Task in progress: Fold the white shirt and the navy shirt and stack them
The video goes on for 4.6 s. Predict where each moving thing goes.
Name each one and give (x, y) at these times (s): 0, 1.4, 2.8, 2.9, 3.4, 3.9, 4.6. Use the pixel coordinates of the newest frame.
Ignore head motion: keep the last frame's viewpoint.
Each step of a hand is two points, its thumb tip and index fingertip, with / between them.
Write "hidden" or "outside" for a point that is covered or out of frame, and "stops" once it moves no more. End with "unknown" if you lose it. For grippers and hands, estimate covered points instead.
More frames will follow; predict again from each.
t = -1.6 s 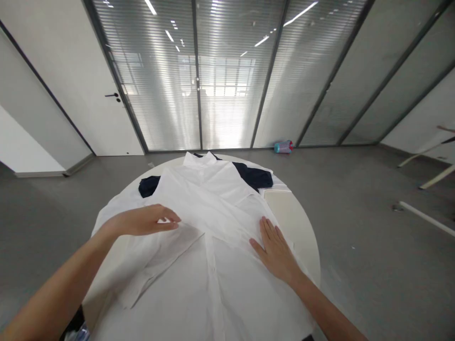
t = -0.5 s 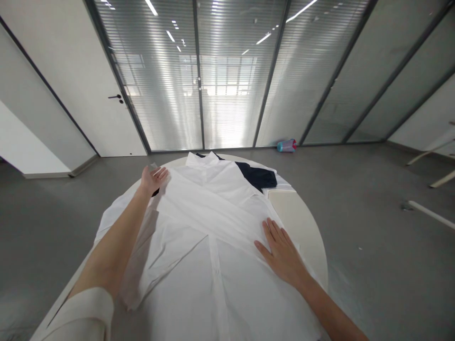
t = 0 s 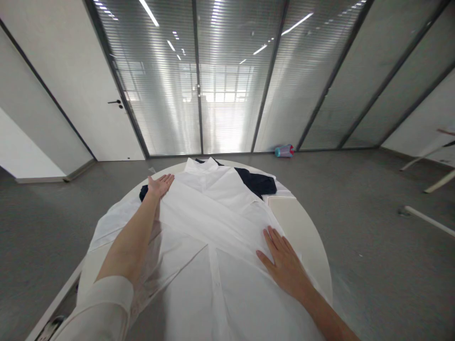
left hand: (148, 175)/(166, 172) (142, 182)/(160, 171) (212, 222)/(218, 207) (212, 222)/(218, 208) (178, 179)/(179, 180) unknown
right hand: (258, 253)/(263, 230) (257, 253)/(263, 231) (257, 268)/(256, 236) (260, 269)/(258, 239) unknown

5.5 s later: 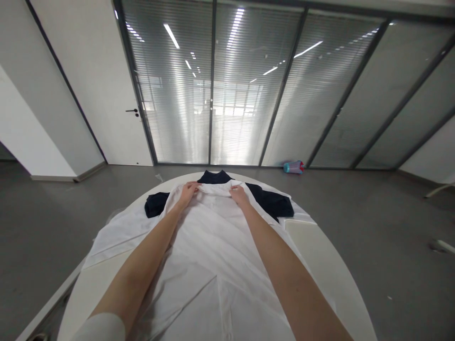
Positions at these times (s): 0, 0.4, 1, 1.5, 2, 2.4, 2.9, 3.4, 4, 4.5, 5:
white long-sleeved shirt: (216, 262) (216, 261) (214, 258) (213, 258) (213, 258) (213, 258) (213, 258) (207, 259) (210, 264) stops
left hand: (200, 184)/(201, 186) (200, 191)/(200, 186) (202, 182)/(206, 183) (184, 183)/(198, 180) (181, 184)/(195, 180) (200, 182)/(205, 181) (272, 265)/(274, 250) outside outside outside outside
right hand: (230, 192)/(230, 190) (229, 193)/(230, 188) (226, 177)/(218, 179) (235, 181)/(223, 180) (236, 182)/(226, 181) (242, 180)/(238, 180) (274, 201)/(275, 204) (268, 217)/(273, 219) (268, 223)/(273, 220) (272, 223)/(274, 222) (272, 223)/(274, 222)

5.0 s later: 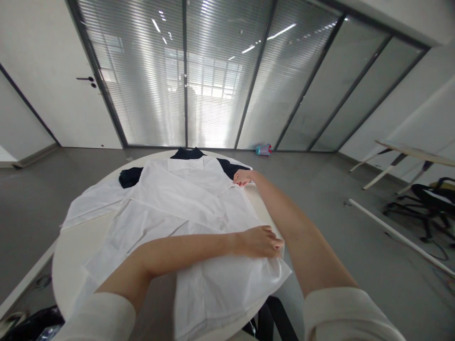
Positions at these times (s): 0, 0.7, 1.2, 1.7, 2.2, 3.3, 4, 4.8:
white long-sleeved shirt: (186, 227) (186, 228) (182, 230) (180, 234) (175, 238) (169, 240) (169, 240) (175, 239)
left hand: (272, 251)/(270, 254) (263, 255)/(262, 254) (240, 274)/(236, 272) (211, 293)/(211, 289) (191, 312)/(195, 302) (203, 218)/(201, 199) (232, 298)/(240, 251) (219, 329)/(225, 291)
right hand: (234, 186)/(235, 185) (232, 182)/(234, 183) (217, 171)/(223, 175) (201, 165)/(204, 165) (187, 171)/(192, 170) (185, 178)/(185, 172) (212, 175)/(196, 189) (201, 173)/(188, 185)

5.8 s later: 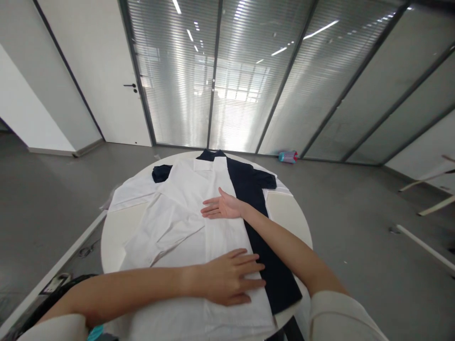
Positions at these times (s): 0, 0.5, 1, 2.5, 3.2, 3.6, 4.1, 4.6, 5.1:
left hand: (252, 302)/(263, 287) (253, 293)/(256, 287) (249, 286)/(252, 282) (249, 288)/(251, 283) (240, 294)/(243, 303) (165, 160)/(170, 160) (170, 182)/(169, 183) (171, 179)/(169, 179) (178, 170)/(179, 168)
right hand: (219, 187)/(204, 204) (214, 160)/(202, 169) (231, 155)/(219, 157) (232, 156)/(223, 157) (191, 161)/(188, 162) (150, 281)/(141, 289) (112, 311)/(113, 308) (113, 304)/(124, 304) (147, 319)/(168, 324)

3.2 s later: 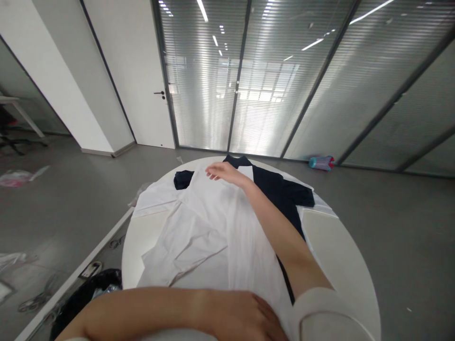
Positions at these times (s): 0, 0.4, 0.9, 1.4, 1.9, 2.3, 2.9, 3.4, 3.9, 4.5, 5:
white long-sleeved shirt: (217, 244) (216, 247) (213, 246) (215, 246) (224, 247) (228, 249) (229, 251) (230, 253) (232, 251) stops
left hand: outside (187, 168)/(192, 168) (191, 189)/(190, 190) (192, 186)/(190, 186) (200, 177)/(200, 175) (222, 174)/(221, 170) (229, 178)/(230, 176) (230, 181)/(230, 180) (232, 178)/(234, 175) (239, 185)/(239, 174) (231, 177)/(226, 168)
right hand: (215, 169)/(210, 170) (165, 311)/(155, 318) (125, 335)/(127, 330) (124, 338)/(136, 337) outside outside outside outside outside outside outside

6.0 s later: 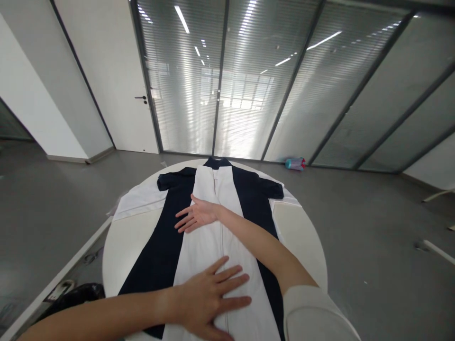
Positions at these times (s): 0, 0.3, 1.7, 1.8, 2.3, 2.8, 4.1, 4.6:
left hand: outside/(252, 301) (228, 319)/(248, 301) (227, 303)/(241, 293) (227, 311)/(242, 302) outside/(235, 338) (225, 302)/(244, 287) (233, 296)/(246, 252) outside
right hand: (191, 193)/(177, 217) (203, 172)/(190, 183) (201, 165)/(193, 167) (195, 177)/(182, 184) (185, 209)/(171, 227) (217, 164)/(212, 167) (265, 275)/(246, 262) outside/(256, 322)

